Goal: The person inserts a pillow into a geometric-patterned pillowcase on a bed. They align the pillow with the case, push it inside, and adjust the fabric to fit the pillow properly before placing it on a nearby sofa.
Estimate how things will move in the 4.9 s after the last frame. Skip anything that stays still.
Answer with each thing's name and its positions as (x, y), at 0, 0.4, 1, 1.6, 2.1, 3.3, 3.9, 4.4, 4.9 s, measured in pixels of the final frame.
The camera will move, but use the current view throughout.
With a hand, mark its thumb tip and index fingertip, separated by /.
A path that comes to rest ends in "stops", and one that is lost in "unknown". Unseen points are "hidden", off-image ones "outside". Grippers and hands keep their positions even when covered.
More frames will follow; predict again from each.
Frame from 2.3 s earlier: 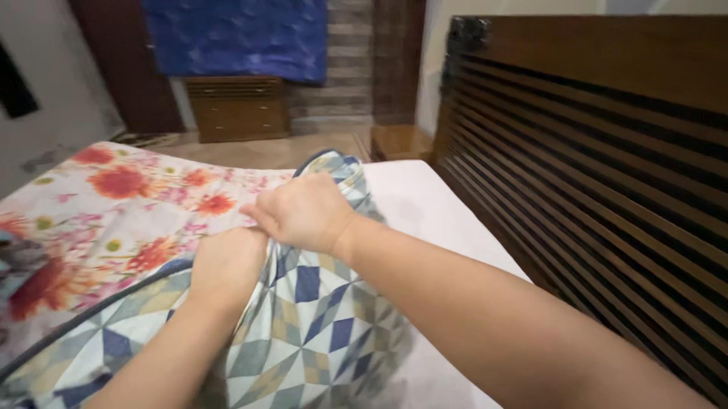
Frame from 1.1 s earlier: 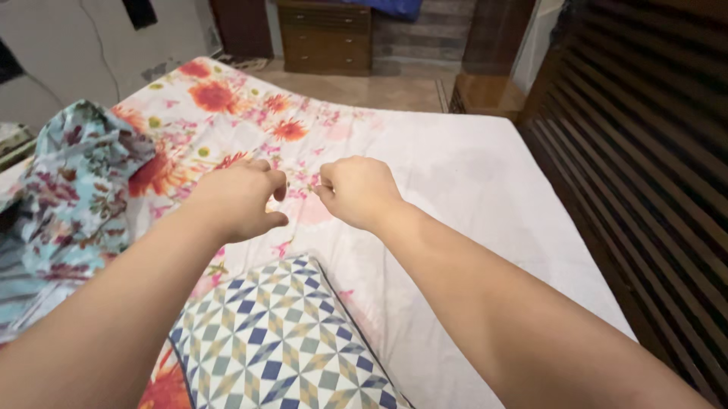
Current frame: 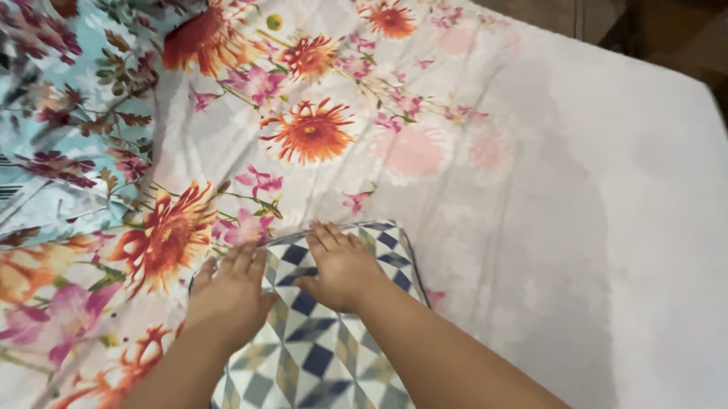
geometric-patterned pillow: (313, 341) (305, 313) (311, 347) (313, 405) outside outside outside outside hidden
left hand: (274, 298)/(261, 247) (288, 264)/(284, 236) (296, 319)/(287, 290) outside outside outside outside outside unknown
right hand: (298, 284)/(311, 230) (293, 271)/(305, 236) (301, 325)/(305, 285) outside outside outside outside outside unknown

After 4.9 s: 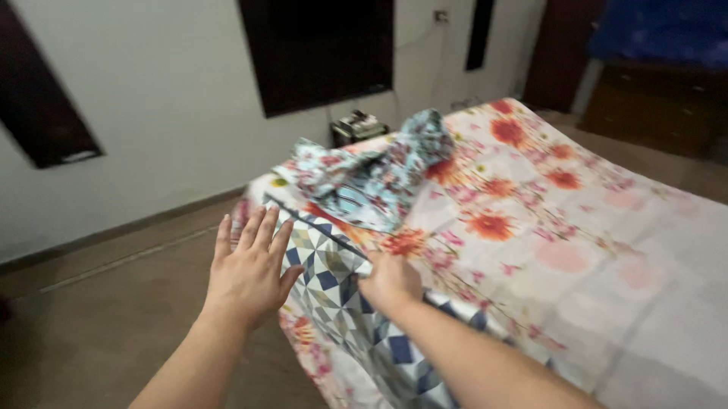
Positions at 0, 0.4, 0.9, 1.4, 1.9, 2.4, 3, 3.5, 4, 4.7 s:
geometric-patterned pillow: (381, 335) (190, 292) outside outside outside outside outside outside outside outside
left hand: (300, 267)/(289, 215) (117, 222)/(97, 174) outside outside outside outside outside outside outside outside
right hand: (355, 278)/(367, 266) (138, 229)/(164, 202) outside outside outside outside outside outside outside outside

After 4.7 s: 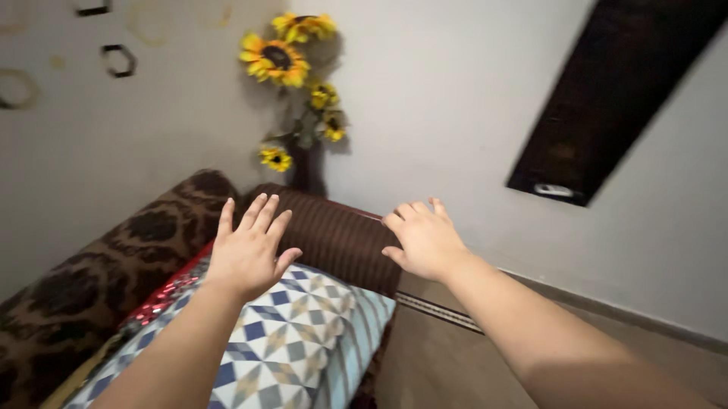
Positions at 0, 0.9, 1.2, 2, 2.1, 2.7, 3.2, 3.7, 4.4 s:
left hand: (298, 251)/(284, 211) (483, 167)/(490, 134) (529, 177)/(544, 144) outside outside outside outside outside outside
right hand: (388, 254)/(389, 224) (590, 223)/(616, 180) (643, 244)/(679, 205) outside outside outside outside outside outside

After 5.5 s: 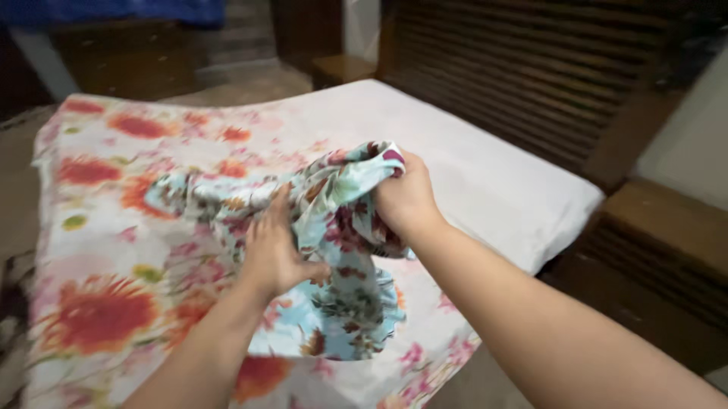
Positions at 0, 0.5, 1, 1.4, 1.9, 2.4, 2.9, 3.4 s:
light blue floral pillowcase: (324, 244) (489, 242) (542, 178) (594, 162) outside outside outside outside
left hand: (325, 270)/(278, 185) (437, 209)/(447, 193) (519, 107)/(528, 102) (642, 102)/(650, 98) outside outside outside outside
right hand: (364, 171)/(347, 163) (619, 165)/(608, 159) outside outside outside outside outside outside

